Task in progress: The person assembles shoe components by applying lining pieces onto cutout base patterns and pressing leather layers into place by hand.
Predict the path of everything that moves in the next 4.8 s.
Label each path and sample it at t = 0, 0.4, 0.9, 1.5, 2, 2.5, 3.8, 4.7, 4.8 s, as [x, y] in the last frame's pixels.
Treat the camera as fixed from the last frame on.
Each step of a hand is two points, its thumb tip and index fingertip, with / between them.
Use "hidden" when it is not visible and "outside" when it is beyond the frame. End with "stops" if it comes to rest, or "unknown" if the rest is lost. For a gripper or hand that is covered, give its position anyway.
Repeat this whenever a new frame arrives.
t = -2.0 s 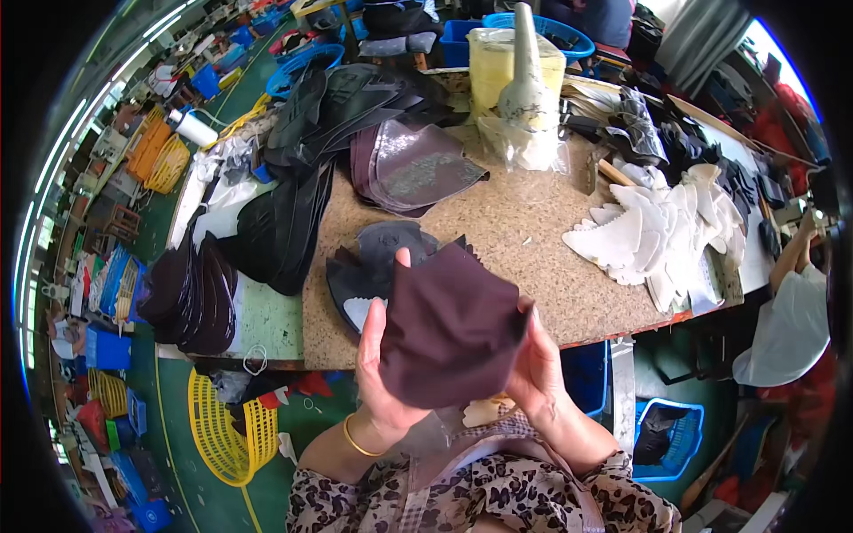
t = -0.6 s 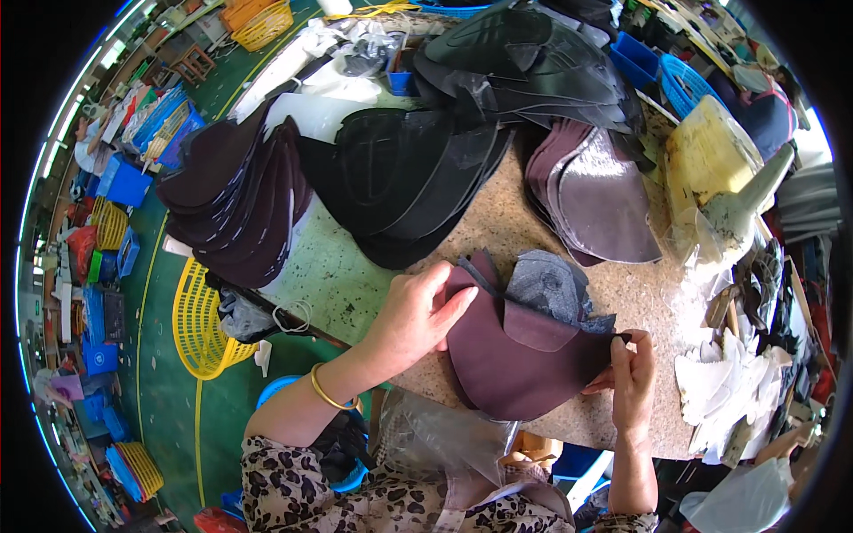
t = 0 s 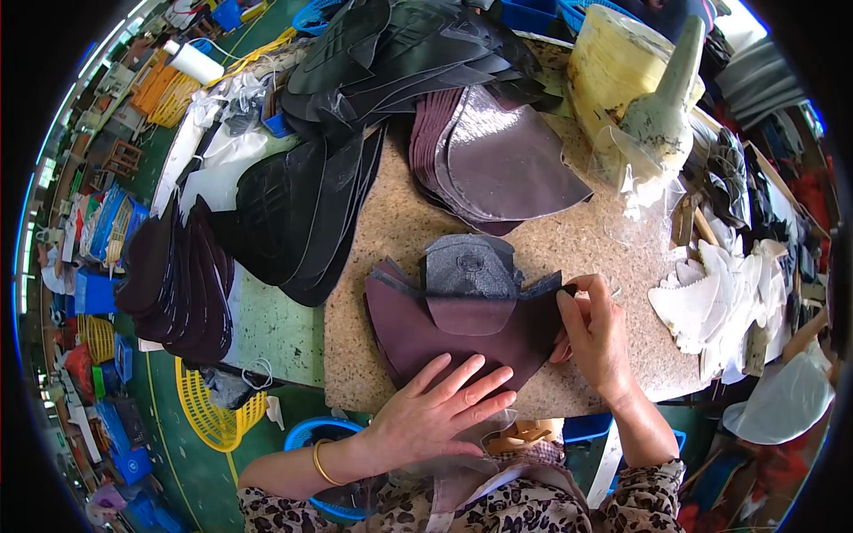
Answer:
maroon lining piece: [460, 336] [462, 326] [451, 327] [477, 326] [249, 166] [211, 187] stops
black leather shoe upper: [471, 268] [471, 268] [471, 268] [438, 269] hidden hidden hidden hidden hidden
clear plastic film: [416, 441] [416, 441] [416, 441] [416, 441] [327, 297] [217, 256] [235, 264] hidden hidden
black leather shoe upper: hidden hidden hidden hidden hidden hidden [309, 231] [302, 216] [309, 211]
left hand: [477, 456]/[508, 389] [479, 461]/[501, 387] [481, 466]/[503, 396] [390, 330]/[402, 321] [188, 235]/[190, 226] [151, 250]/[116, 238] [209, 246]/[184, 233] [357, 250]/[338, 214] [328, 232]/[326, 221]
right hand: [563, 298]/[569, 288] [520, 396]/[495, 373] [473, 368]/[454, 308] [470, 302]/[457, 238] [440, 484]/[399, 477] [543, 409]/[532, 400] outside [524, 517]/[504, 492] [436, 465]/[389, 411]

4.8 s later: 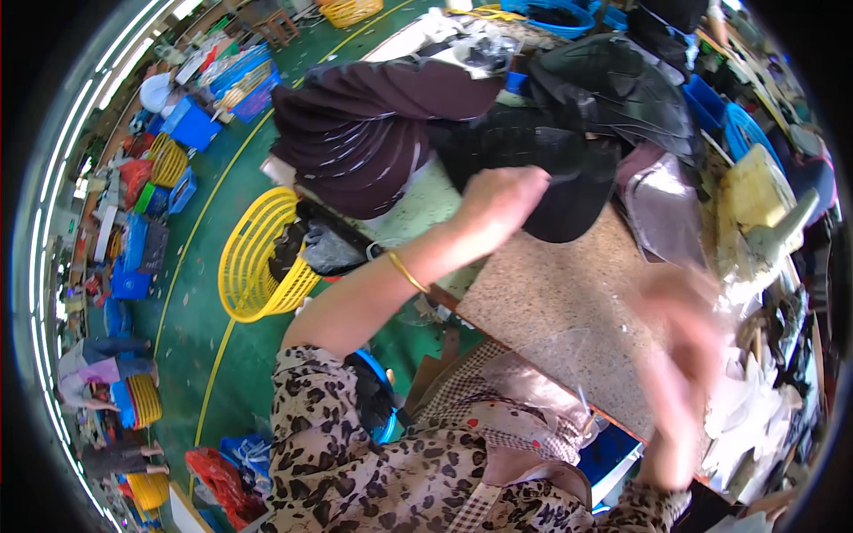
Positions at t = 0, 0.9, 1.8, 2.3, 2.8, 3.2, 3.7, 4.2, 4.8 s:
black leather shoe upper: [533, 160] [631, 325] stops
white serrated toe reinforcement: hidden [723, 382] [714, 386] [676, 349] [702, 448] [627, 389] [596, 359] [601, 365] [613, 375]
tan backing paper: hidden hidden [674, 392] [658, 331] [545, 465] [553, 421] stops
maroon lining piece: [666, 207] [666, 207] [666, 207] [666, 207] [666, 207] [666, 207] [666, 207] [676, 212] [694, 275]
left hand: [539, 184]/[537, 176] [569, 351]/[584, 319] [706, 391]/[703, 391] [689, 394]/[689, 385] [620, 462]/[631, 443] [625, 370]/[624, 350] [577, 327]/[577, 303] [547, 407]/[589, 392] [622, 354]/[628, 348]
right hand: [623, 363]/[637, 298] [700, 378]/[706, 376] [705, 400]/[716, 388] [687, 397]/[699, 384] [729, 453]/[721, 447] [667, 394]/[675, 363] [617, 366]/[645, 342] [648, 244]/[649, 236] [709, 295]/[727, 260]

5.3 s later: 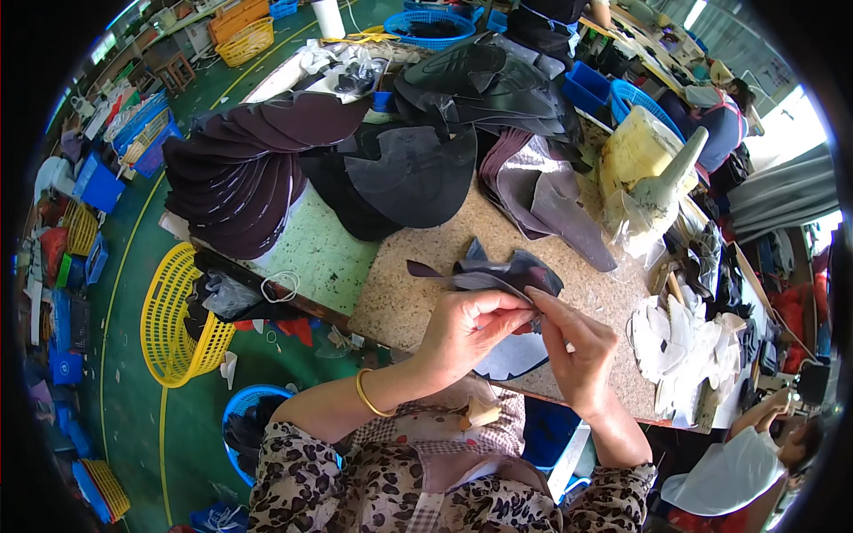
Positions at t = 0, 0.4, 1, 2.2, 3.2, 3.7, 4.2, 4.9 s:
maroon lining piece: [490, 277] [476, 286] [504, 304] [647, 335] [508, 391] [512, 323] [525, 319] [515, 316]
clear plastic film: hidden hidden [510, 317] [515, 414] hidden hidden hidden hidden
left hand: [524, 318]/[529, 307] [512, 318]/[517, 320] [542, 348]/[540, 346] [550, 478]/[556, 461] [457, 359]/[456, 348] [468, 268]/[453, 276] [454, 284]/[446, 280] [469, 271]/[448, 276]
right hand: [546, 317]/[538, 293] [528, 332]/[526, 300] [552, 336]/[547, 311] [653, 314]/[646, 327] [565, 396]/[555, 391] [564, 342]/[559, 350] [572, 366]/[571, 364] [563, 345]/[560, 347]

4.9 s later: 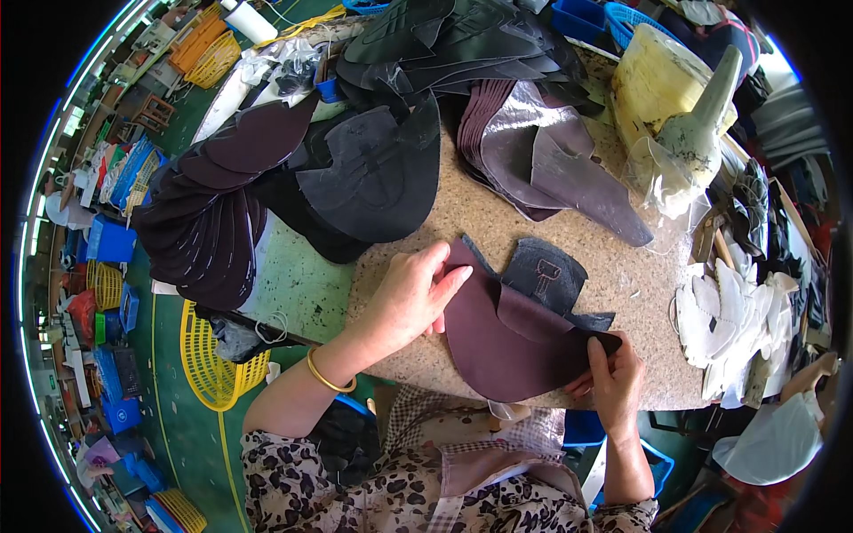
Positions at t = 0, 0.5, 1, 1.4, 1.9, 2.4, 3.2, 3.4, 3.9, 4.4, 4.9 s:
maroon lining piece: [517, 340] [513, 329] [511, 329] [520, 323] [506, 319] [593, 335] stops
black leather shoe upper: [376, 173] [376, 173] [376, 173] [376, 173] [379, 165] [383, 85] [512, 290] stops
white serrated toe reinforcement: hidden hidden [704, 326] [704, 326] [704, 326] [704, 326] [722, 355] [773, 379] [649, 316] [638, 340] [637, 411]
tan backing paper: hidden hidden hidden hidden hidden hidden [720, 353] [775, 381] [633, 296] [627, 317] [602, 405]
left hand: [466, 273]/[442, 283] [493, 378]/[501, 367] [495, 402]/[527, 384] [497, 382]/[524, 348] [407, 223]/[407, 152] [380, 247]/[401, 196] [645, 351]/[672, 329] [655, 363]/[670, 344] [671, 379]/[668, 376] [652, 395]/[651, 396] [622, 395]/[625, 396]
right hand: [593, 340]/[590, 340] [587, 341]/[588, 342] [585, 338]/[592, 333] [551, 402]/[544, 370] [552, 379]/[535, 331] [626, 341]/[629, 327] [745, 362]/[748, 351] [778, 403]/[786, 394] [664, 384]/[679, 366] [643, 402]/[659, 383] [681, 398]/[671, 395]

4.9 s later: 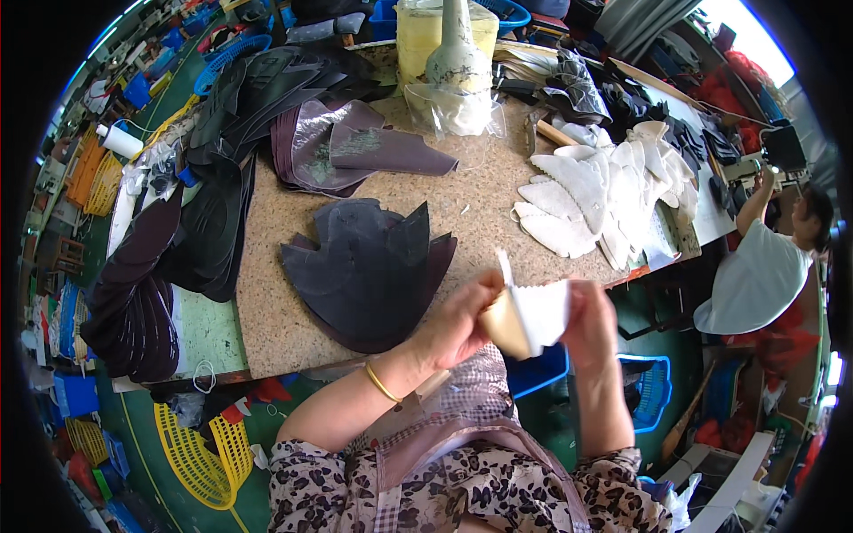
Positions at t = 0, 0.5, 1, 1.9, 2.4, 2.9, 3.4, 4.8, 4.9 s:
white serrated toe reinforcement: [540, 310] [450, 293] [370, 304] [375, 303] [383, 305] [355, 311] stops
tan backing paper: [504, 324] [427, 372] stops
maroon lining piece: [386, 148] [386, 148] [386, 148] [386, 148] [364, 119] [463, 249] [467, 219] [446, 240] [443, 239]
left hand: [494, 297]/[503, 298] [414, 294]/[397, 287] [338, 278]/[320, 280] [363, 327]/[372, 309] [369, 321]/[376, 309] [435, 278]/[441, 273] [467, 283]/[472, 267] [445, 255]/[447, 240] [448, 255]/[451, 239]
right hand: [586, 278]/[574, 281] [545, 261]/[535, 220] [430, 291]/[436, 256] [451, 296]/[453, 291] [370, 141]/[356, 139] [487, 305]/[478, 305] [514, 266]/[519, 244] [471, 275]/[473, 242] [477, 266]/[479, 245]

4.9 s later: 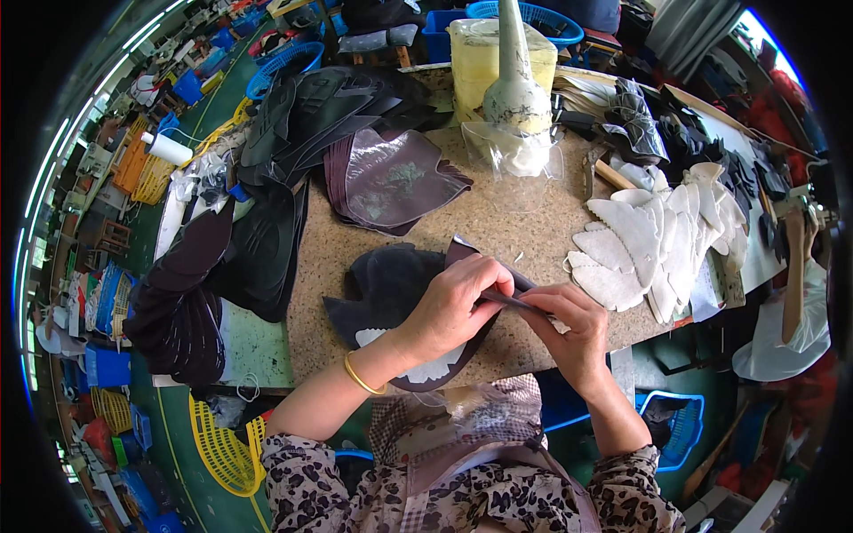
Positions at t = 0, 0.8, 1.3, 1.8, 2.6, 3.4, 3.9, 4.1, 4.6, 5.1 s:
maroon lining piece: [497, 284] [493, 296] [494, 305] [490, 309] [495, 324] [530, 345] [524, 351] [523, 348] [506, 353] [502, 355]
clear plastic film: hidden hidden hidden hidden hidden [536, 372] [501, 367] [444, 395] [427, 433] hidden
left hand: [500, 303]/[504, 291] [484, 349]/[489, 347] [496, 351]/[501, 353] [502, 357]/[507, 356] [501, 366]/[506, 371] [529, 358]/[515, 371] [464, 332]/[484, 349] [375, 376]/[390, 394] [428, 438]/[491, 410] [430, 321]/[501, 290]
right hand: [527, 317]/[531, 298] [512, 357]/[491, 335] [516, 359]/[503, 342] [518, 362]/[511, 345] [521, 360]/[517, 349] [564, 342]/[557, 331] [546, 318]/[541, 314] [561, 294]/[553, 300] [534, 340]/[535, 332] [578, 357]/[511, 343]

